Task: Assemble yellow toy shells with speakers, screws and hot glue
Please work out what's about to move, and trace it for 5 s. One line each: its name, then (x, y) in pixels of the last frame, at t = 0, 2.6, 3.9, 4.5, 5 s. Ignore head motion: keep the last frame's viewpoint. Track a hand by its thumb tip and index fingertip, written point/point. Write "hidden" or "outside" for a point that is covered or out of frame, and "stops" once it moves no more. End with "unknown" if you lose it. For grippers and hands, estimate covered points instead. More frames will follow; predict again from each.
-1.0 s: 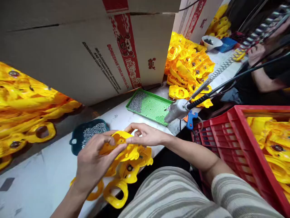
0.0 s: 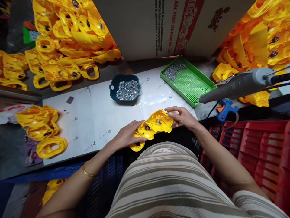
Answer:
yellow toy shell with loop handle: (42, 130) (57, 140) (144, 110) (143, 113) (143, 113)
yellow toy shell with loop handle: (45, 126) (58, 132) (169, 112) stops
left hand: (146, 140)/(146, 123) (81, 137)/(60, 136) (154, 120)/(140, 108) (168, 113)/(166, 108) (167, 111)/(167, 109)
right hand: (166, 113)/(164, 111) (150, 138)/(145, 137) (176, 108)/(175, 106) (169, 105)/(169, 107) (172, 107)/(168, 108)

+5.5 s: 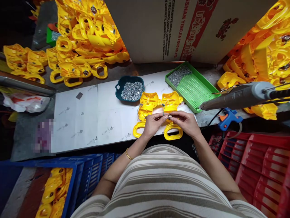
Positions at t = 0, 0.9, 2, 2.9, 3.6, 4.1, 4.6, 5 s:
yellow toy shell with loop handle: (145, 113) (145, 113) (145, 113) (145, 113) (145, 113) (145, 113) (145, 117) (148, 119)
left hand: (169, 116)/(169, 114) (169, 121)/(164, 104) (166, 119)/(165, 100) (168, 130)/(162, 119) (170, 135)/(166, 133) (166, 130)/(163, 129) (148, 130)/(140, 119) (142, 128)/(139, 119)
right hand: (170, 119)/(169, 114) (171, 116)/(170, 113) (188, 115)/(186, 111) (173, 124)/(172, 124) (175, 133)/(168, 128) (180, 128)/(173, 121) (167, 127)/(162, 121) (151, 123)/(147, 119)

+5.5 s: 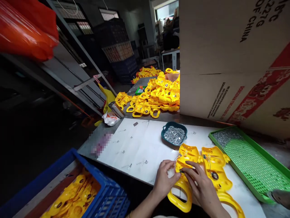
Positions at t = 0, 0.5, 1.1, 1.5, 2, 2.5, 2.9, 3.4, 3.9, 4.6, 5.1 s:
left hand: (179, 175)/(177, 163) (176, 161)/(179, 165) (184, 170)/(181, 170) (185, 176)/(182, 169) (182, 173)/(177, 155) (184, 180)/(179, 158) (185, 178)/(179, 156) (186, 178)/(180, 156) (174, 172)/(173, 164) (184, 177)/(182, 159) (182, 176)/(180, 161)
right hand: (188, 175)/(182, 170) (188, 170)/(184, 167) (186, 177)/(184, 171) (189, 176)/(187, 171) (187, 172)/(187, 169) (187, 176)/(188, 173) (188, 177)/(186, 172) (189, 176)/(187, 174) (189, 183)/(184, 177) (184, 183)/(182, 175) (188, 181)/(189, 182)

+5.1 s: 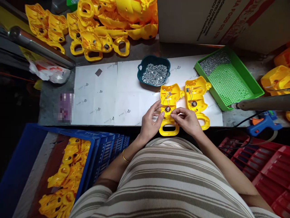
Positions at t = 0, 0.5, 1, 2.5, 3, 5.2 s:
left hand: (164, 113)/(161, 102) (167, 125)/(163, 121) (167, 125)/(163, 123) (166, 110)/(168, 104) (170, 99)/(171, 92) unknown
right hand: (170, 115)/(170, 115) (172, 116)/(170, 117) (171, 120)/(169, 117) (173, 96)/(171, 96) (173, 96)/(172, 88) unknown

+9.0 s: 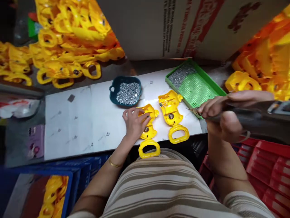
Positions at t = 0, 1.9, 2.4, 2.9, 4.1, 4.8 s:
yellow toy shell with loop handle: (148, 130) (145, 133) (137, 131) stops
gray electric screwdriver: (249, 118) hidden (224, 112) (236, 120) (253, 141) (253, 141)
left hand: (149, 117)/(149, 115) (149, 118)/(150, 117) (141, 117)/(144, 114) (163, 107)/(160, 102) (169, 106)/(168, 104) (168, 105)/(169, 103)

